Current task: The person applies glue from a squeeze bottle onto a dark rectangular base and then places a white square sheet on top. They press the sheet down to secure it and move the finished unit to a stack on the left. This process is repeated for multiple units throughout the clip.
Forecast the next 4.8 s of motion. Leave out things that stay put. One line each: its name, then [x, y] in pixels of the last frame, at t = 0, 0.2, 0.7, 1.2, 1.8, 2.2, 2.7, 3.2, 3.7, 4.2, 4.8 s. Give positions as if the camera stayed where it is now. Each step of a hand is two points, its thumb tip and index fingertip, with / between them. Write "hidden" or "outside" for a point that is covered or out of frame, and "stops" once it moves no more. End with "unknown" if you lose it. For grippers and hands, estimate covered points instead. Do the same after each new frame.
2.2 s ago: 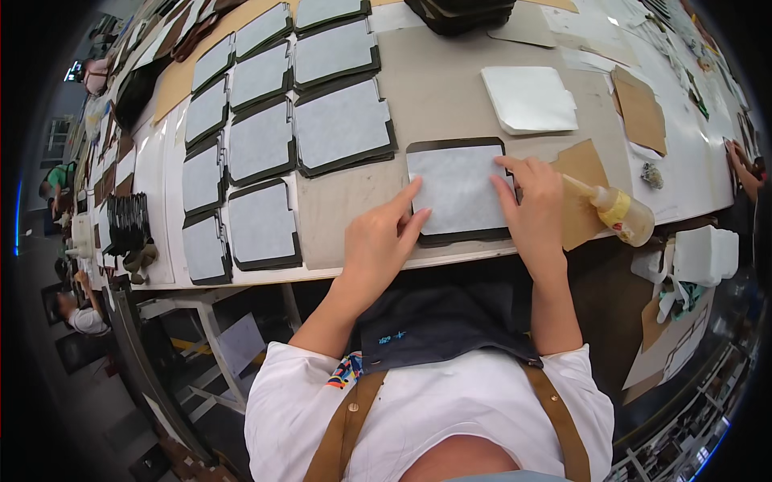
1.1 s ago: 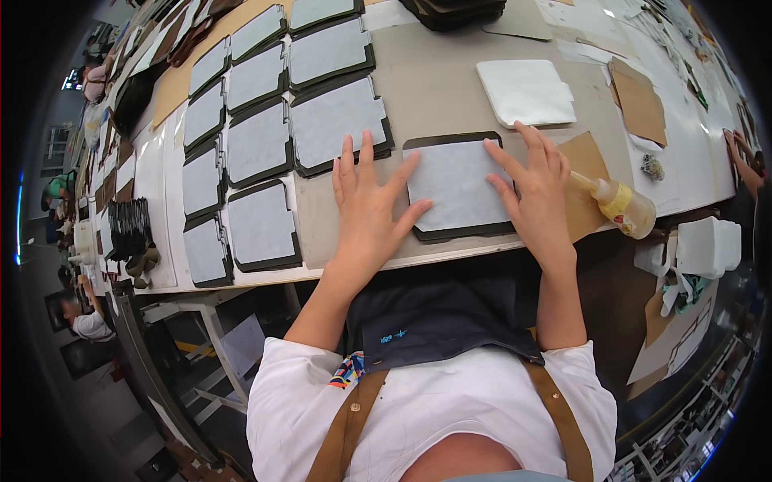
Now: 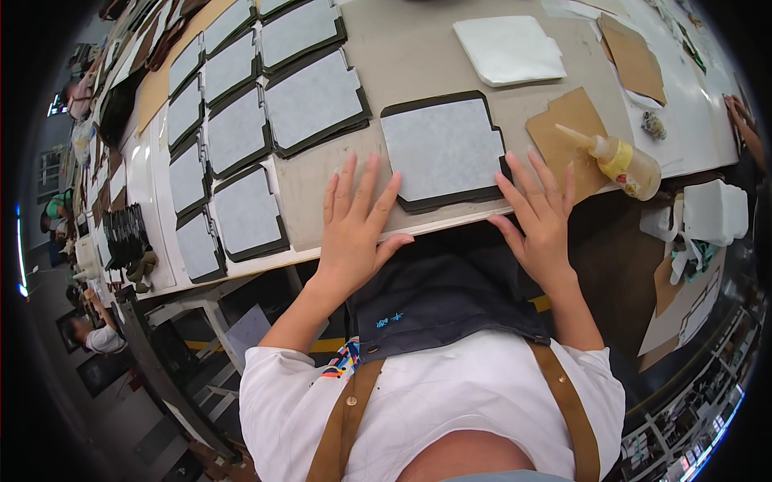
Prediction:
dark panel with white sheet: [444, 151] [443, 150] [442, 145] [372, 164] [249, 213] stops
glue squeeze bottle: [626, 165] [626, 165] [626, 165] [626, 165] [626, 165] [632, 166] [595, 148] [571, 142] [570, 143] [551, 145] [477, 145]
left hand: [411, 237]/[399, 177] [406, 221]/[388, 171] [389, 210]/[376, 171] [324, 165]/[326, 160] [213, 146]/[195, 135] [370, 157]/[370, 130] [417, 182]/[425, 149] [410, 181]/[419, 159] [401, 178]/[412, 161] [396, 175]/[405, 160] [388, 174]/[397, 160]
right hand: [493, 216]/[501, 180] [471, 206]/[472, 185] [469, 191]/[475, 188] [499, 199]/[507, 186] [653, 174]/[667, 164] [648, 179]/[649, 167] [593, 171]/[637, 138] [575, 160]/[621, 133] [576, 160]/[621, 134] [552, 163]/[604, 131] [479, 168]/[536, 116]

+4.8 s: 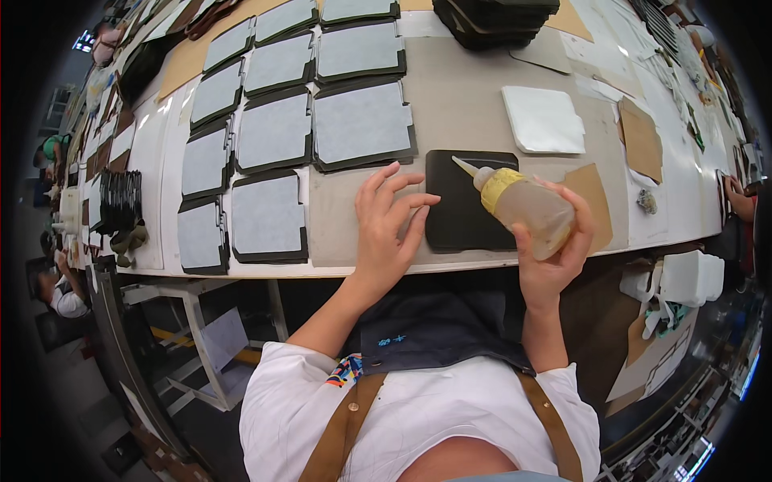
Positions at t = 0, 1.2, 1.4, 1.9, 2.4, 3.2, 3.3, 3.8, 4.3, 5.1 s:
glue squeeze bottle: [525, 207] [521, 182] [521, 201] [610, 172] [597, 166] [603, 192] [605, 194] [606, 211] [597, 212] [597, 262]
left hand: [419, 211]/[431, 200] [401, 205]/[402, 190] unknown
right hand: [508, 222]/[565, 189] [535, 195]/[552, 134] [534, 218]/[546, 147] [651, 187]/[626, 148] [622, 182]/[630, 141] [622, 215]/[632, 156] [624, 218]/[635, 159] [626, 238]/[635, 171] [617, 237]/[629, 172] [621, 289]/[635, 248]

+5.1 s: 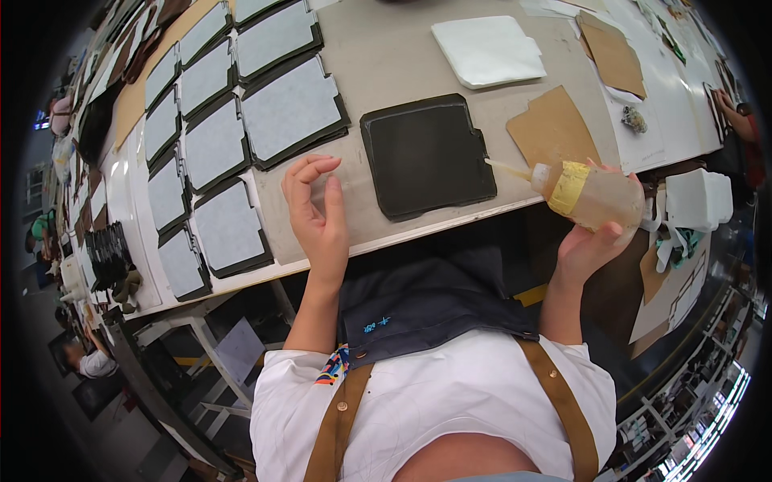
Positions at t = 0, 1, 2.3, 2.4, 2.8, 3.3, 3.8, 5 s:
white square sheet: hidden hidden hidden hidden [487, 49] [491, 45] [565, 29] [453, 163]
glue squeeze bottle: [587, 196] [569, 250] [547, 213] [608, 184] [608, 160] stops
left hand: [336, 179]/[337, 166] [335, 178]/[336, 165] [336, 181]/[336, 166] [336, 181]/[336, 168] [338, 179]/[337, 166] [378, 139]/[384, 122] [451, 85]/[464, 61] [390, 140]/[416, 143]
right hand: [618, 227]/[629, 174] [562, 279]/[623, 247] [583, 256]/[589, 193] [640, 228]/[630, 178] [617, 159]/[650, 152] [481, 79]/[484, 80] [612, 53]/[601, 55] [490, 152]/[485, 138]

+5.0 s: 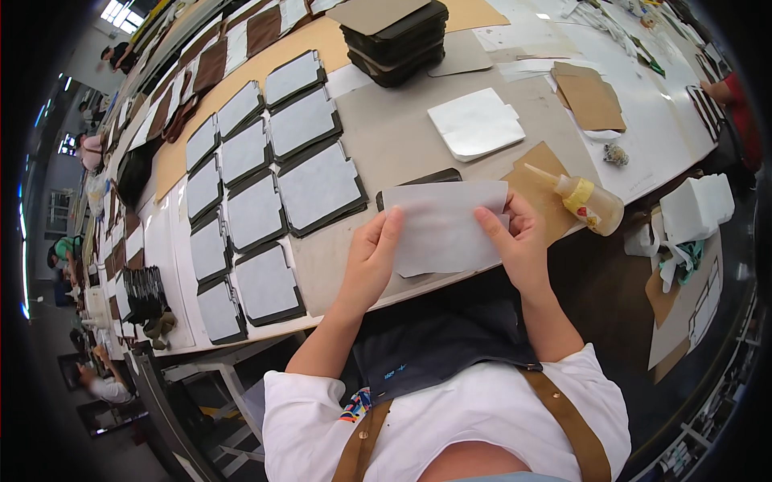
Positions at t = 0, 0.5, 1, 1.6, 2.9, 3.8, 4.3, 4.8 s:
white square sheet: [446, 227] [438, 228] [430, 221] stops
left hand: [398, 212]/[420, 213] [403, 245]/[381, 203] [403, 240]/[396, 216] [406, 240]/[396, 217] [401, 238]/[390, 199] [429, 298]/[413, 235] [416, 308]/[410, 258] [390, 280]/[393, 268]
right hand: [478, 214]/[475, 203] [465, 215]/[472, 209] [457, 202]/[468, 198] [463, 202]/[468, 186] [457, 209]/[457, 173] [455, 281]/[463, 214] [473, 270]/[483, 215] [473, 254]/[473, 246]

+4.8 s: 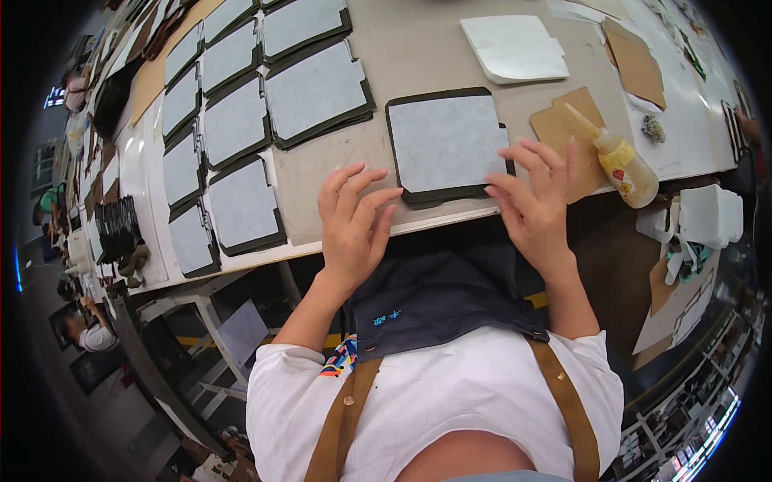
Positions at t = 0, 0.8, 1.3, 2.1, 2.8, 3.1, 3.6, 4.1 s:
dark rectangular panel: [448, 145] [447, 145] [436, 172] [331, 206] [281, 211] [339, 200] [391, 185] [393, 195]
white square sheet: [446, 143] [447, 143] [438, 171] [334, 206] [283, 212] [341, 199] [390, 184] [392, 194]
left hand: [390, 207]/[395, 193] [381, 202]/[393, 193] [394, 160]/[408, 157] [284, 205]/[287, 200] [229, 232]/[231, 229] [282, 191]/[290, 184] [336, 168]/[339, 163] [337, 172]/[340, 165]
right hand: [493, 191]/[495, 182] [482, 197]/[481, 197] [478, 225]/[474, 228] [516, 191]/[513, 179] [395, 197]/[376, 143] [416, 180]/[414, 182] [460, 162]/[451, 172] [457, 174]/[453, 189]

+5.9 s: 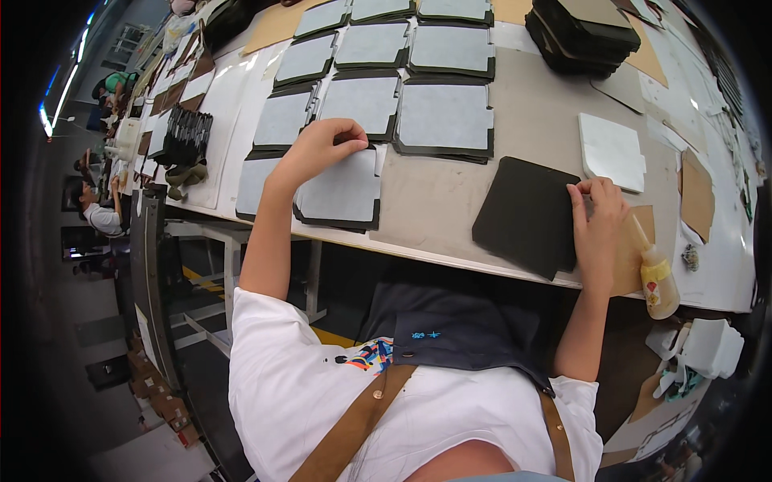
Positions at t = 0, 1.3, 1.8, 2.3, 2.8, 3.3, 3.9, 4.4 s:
dark rectangular panel: [527, 217] [544, 214] stops
glue squeeze bottle: [657, 283] [655, 283] [654, 285] [682, 296] [668, 286] [685, 299] [636, 254] [637, 252]
brown cardboard piece: [632, 249] [632, 249] [632, 249] [646, 235] [625, 245] stops
left hand: [361, 146]/[360, 145] [501, 259]/[520, 219] [527, 262]/[550, 225] [559, 237]/[574, 205] [581, 252]/[600, 213] [577, 270]/[594, 233] [480, 205]/[490, 199] [479, 202]/[489, 197]
right hand: [573, 188]/[581, 192] [670, 285]/[684, 282] [657, 297]/[670, 292] [689, 320]/[696, 304] [670, 297]/[687, 293] [689, 315]/[697, 320] [636, 262]/[670, 258] [643, 258]/[669, 258]

